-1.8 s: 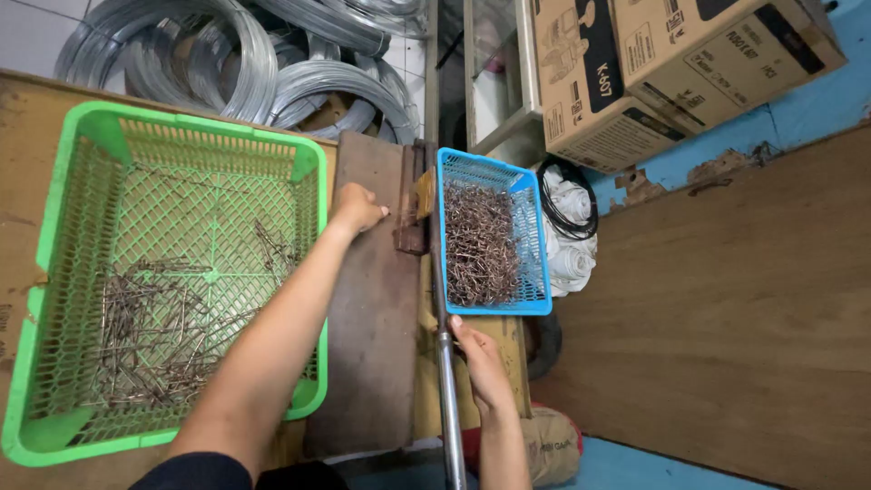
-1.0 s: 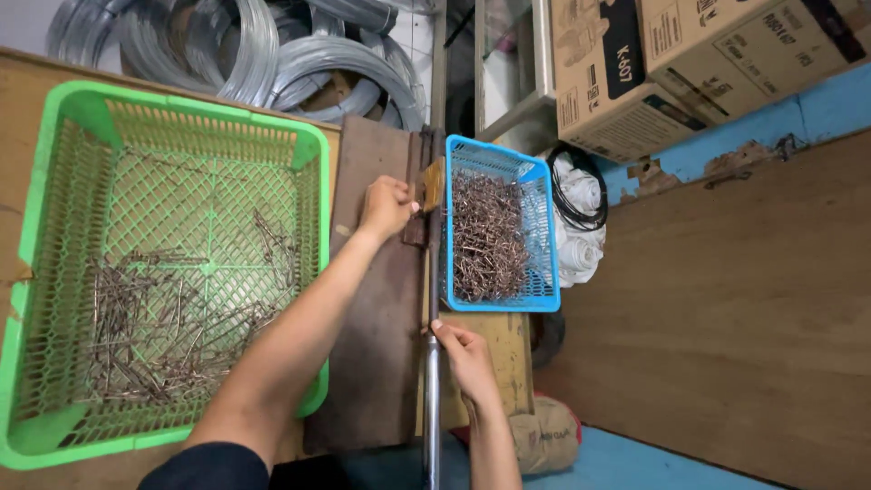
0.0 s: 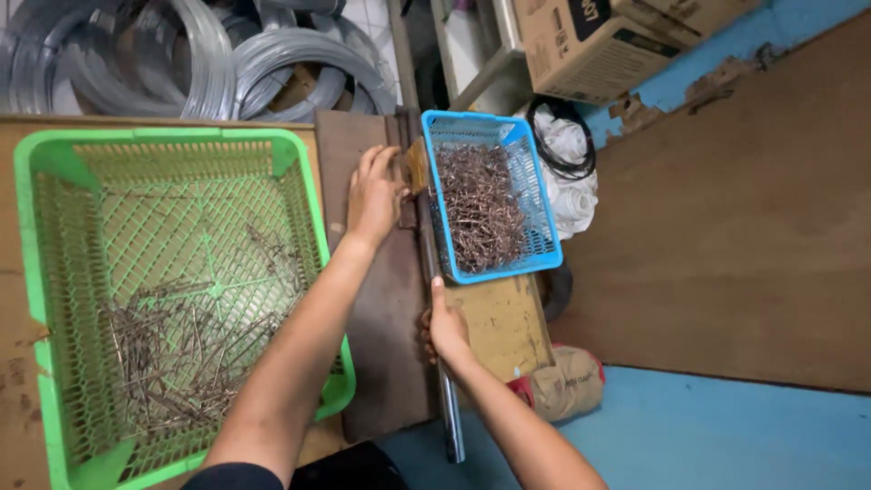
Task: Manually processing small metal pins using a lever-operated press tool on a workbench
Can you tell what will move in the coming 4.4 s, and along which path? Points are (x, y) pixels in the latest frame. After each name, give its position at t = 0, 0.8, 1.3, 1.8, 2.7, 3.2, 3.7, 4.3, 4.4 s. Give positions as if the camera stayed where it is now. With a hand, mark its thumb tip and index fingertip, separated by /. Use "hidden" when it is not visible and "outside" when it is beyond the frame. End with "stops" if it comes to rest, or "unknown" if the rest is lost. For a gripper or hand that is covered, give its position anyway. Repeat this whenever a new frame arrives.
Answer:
U-shaped metal pin: (421, 192) (412, 190) (413, 195) (410, 196) (404, 256) (420, 267) (495, 263) hidden hidden
left hand: (407, 194)/(407, 189) (408, 189)/(406, 189) (404, 197)/(405, 193) (402, 199)/(400, 194) (395, 261)/(393, 253) (412, 275)/(410, 269) (489, 260)/(488, 254) (331, 308)/(335, 302) (273, 316)/(276, 308)
right hand: (433, 279)/(421, 326) (432, 277)/(423, 319) (431, 282)/(423, 316) (433, 299)/(445, 307) (439, 300)/(450, 303) (448, 285)/(459, 281) (505, 268)/(512, 272) (435, 264)/(433, 259) (378, 269)/(377, 262)

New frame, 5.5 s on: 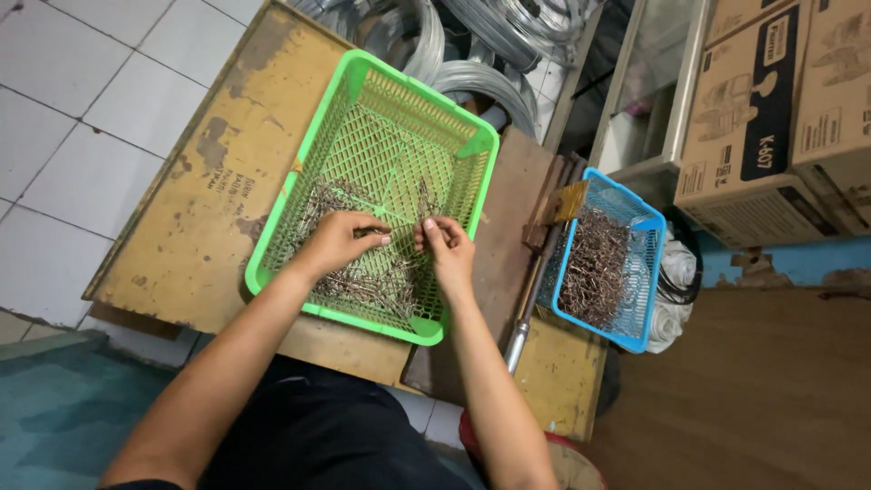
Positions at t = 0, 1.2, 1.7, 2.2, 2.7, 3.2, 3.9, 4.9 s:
left hand: (388, 239)/(389, 228) (359, 222)/(359, 207) (363, 224)/(372, 219) (371, 232)/(376, 221) (384, 230)/(384, 221) stops
right hand: (428, 223)/(427, 219) (409, 200)/(406, 198) (400, 230)/(409, 220) (395, 242)/(401, 238) (416, 205)/(416, 204) (394, 222)/(392, 222) (396, 219)/(397, 224) (406, 223)/(404, 224)

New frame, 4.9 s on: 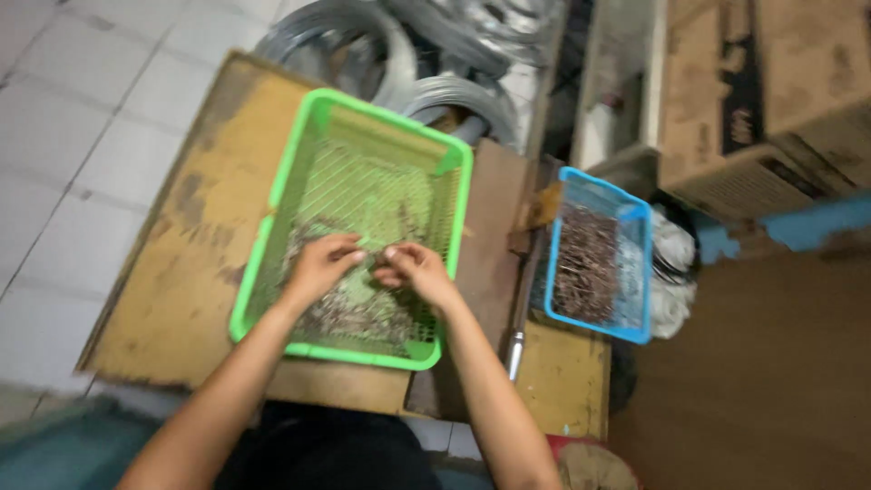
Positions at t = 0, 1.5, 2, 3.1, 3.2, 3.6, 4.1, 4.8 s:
steel press lever handle: (517, 335) (555, 336) (550, 335) (539, 331) (539, 331) (532, 328) (527, 329) (523, 335)
U-shaped metal pin: (374, 255) (521, 216) (528, 216) (544, 226) stops
left hand: (364, 255)/(361, 245) (502, 213)/(499, 213) (517, 211)/(514, 207) (533, 221)/(528, 218) stops
right hand: (386, 250)/(386, 250) (552, 319)/(556, 329) (546, 320)/(550, 329) (550, 309)/(522, 338) (549, 306)/(524, 340) (534, 300)/(504, 340) (529, 303)/(508, 342) (523, 320)/(524, 329)

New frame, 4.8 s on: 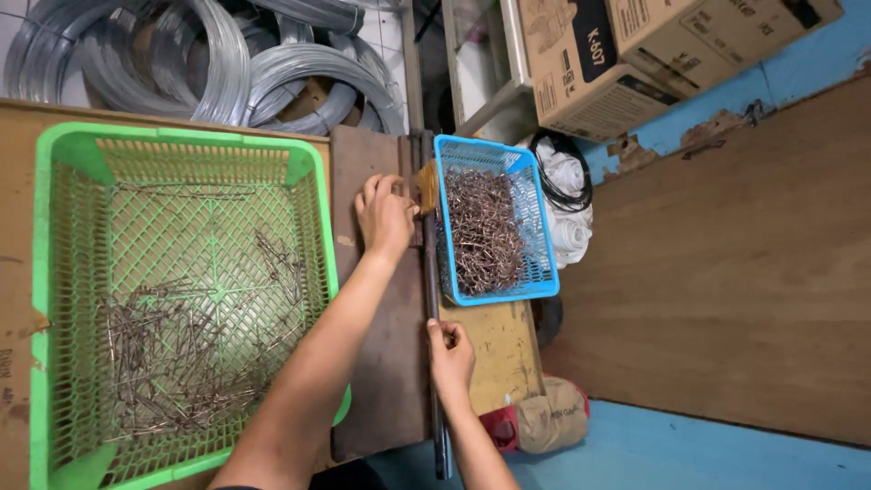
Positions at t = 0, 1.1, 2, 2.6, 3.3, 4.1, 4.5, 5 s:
steel press lever handle: (435, 335) (459, 340) (436, 343) stops
U-shaped metal pin: (426, 210) (414, 267) (483, 300) (488, 278) hidden hidden hidden hidden
U-shaped metal pin: hidden hidden hidden hidden hidden (222, 318) (297, 308) (374, 302)
left hand: (416, 211)/(415, 207) (403, 268)/(404, 262) (469, 297)/(471, 291) (478, 280)/(483, 274) (205, 345)/(209, 333) (203, 330)/(196, 308) (281, 319)/(280, 310) (361, 307)/(360, 297)
right hand: (431, 319)/(436, 325) (453, 321)/(460, 325) (498, 301)/(502, 301) (518, 291)/(523, 292) (264, 321)/(261, 317) (245, 314)/(241, 309) (311, 302)/(302, 295) (384, 301)/(378, 294)

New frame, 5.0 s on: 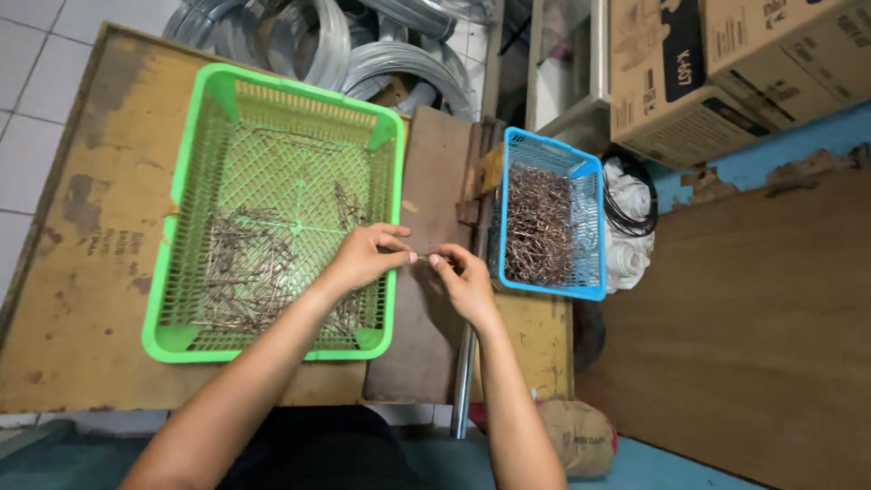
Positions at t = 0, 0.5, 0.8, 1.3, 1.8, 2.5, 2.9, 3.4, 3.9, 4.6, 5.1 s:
steel press lever handle: (470, 328) (473, 314) (477, 315) (512, 313) (501, 311) (484, 310) (483, 308) (481, 304) (477, 304) (477, 310) (475, 314)
U-shaped metal pin: (423, 257) (472, 217) (471, 191) (476, 193) (485, 192) (495, 196) (497, 195) (496, 193) (487, 191) stops
left hand: (412, 259)/(412, 251) (451, 215)/(450, 209) (451, 189)/(447, 185) (462, 191)/(457, 183) (470, 191)/(468, 185) (478, 194)/(477, 187) stops
right hand: (432, 258)/(428, 252) (476, 304)/(483, 314) (476, 299)/(488, 309) (509, 290)/(516, 302) (499, 293)/(505, 304) (486, 291)/(483, 302) (494, 279)/(469, 314) (486, 275)/(467, 316) (478, 272)/(465, 314) (484, 283)/(464, 311) (472, 297)/(480, 308)

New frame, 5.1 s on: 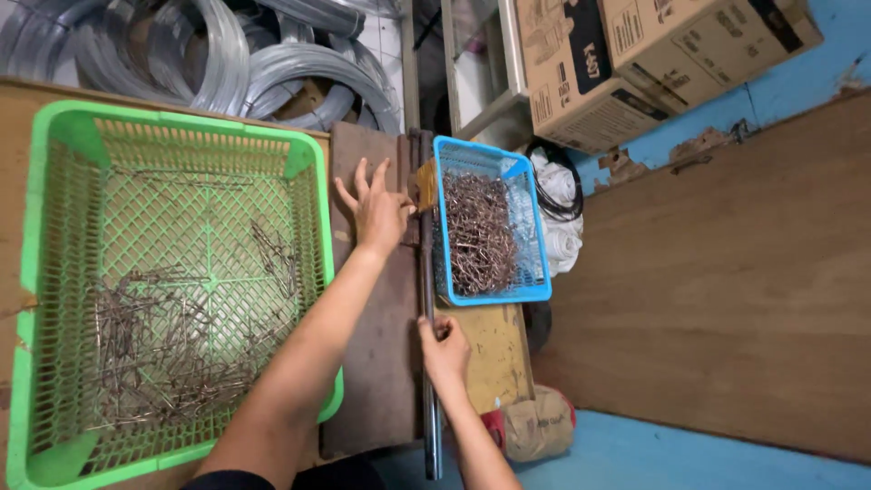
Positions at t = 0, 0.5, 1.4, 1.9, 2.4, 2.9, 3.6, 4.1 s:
steel press lever handle: (427, 336) (463, 329) (423, 341) stops
U-shaped metal pin: (421, 210) (418, 214) (403, 244) (455, 289) (495, 283) hidden hidden hidden
left hand: (412, 211)/(411, 206) (410, 215)/(412, 209) (386, 249)/(383, 238) (440, 287)/(437, 280) (488, 282)/(488, 275) (395, 290)/(401, 284) (182, 349)/(179, 336) (180, 345)/(176, 337)
right hand: (422, 319)/(432, 328) (452, 306)/(466, 317) (420, 326)/(436, 334) (471, 290)/(475, 288) (501, 290)/(506, 294) (497, 286)/(500, 290) (203, 327)/(207, 309) (187, 327)/(191, 292)

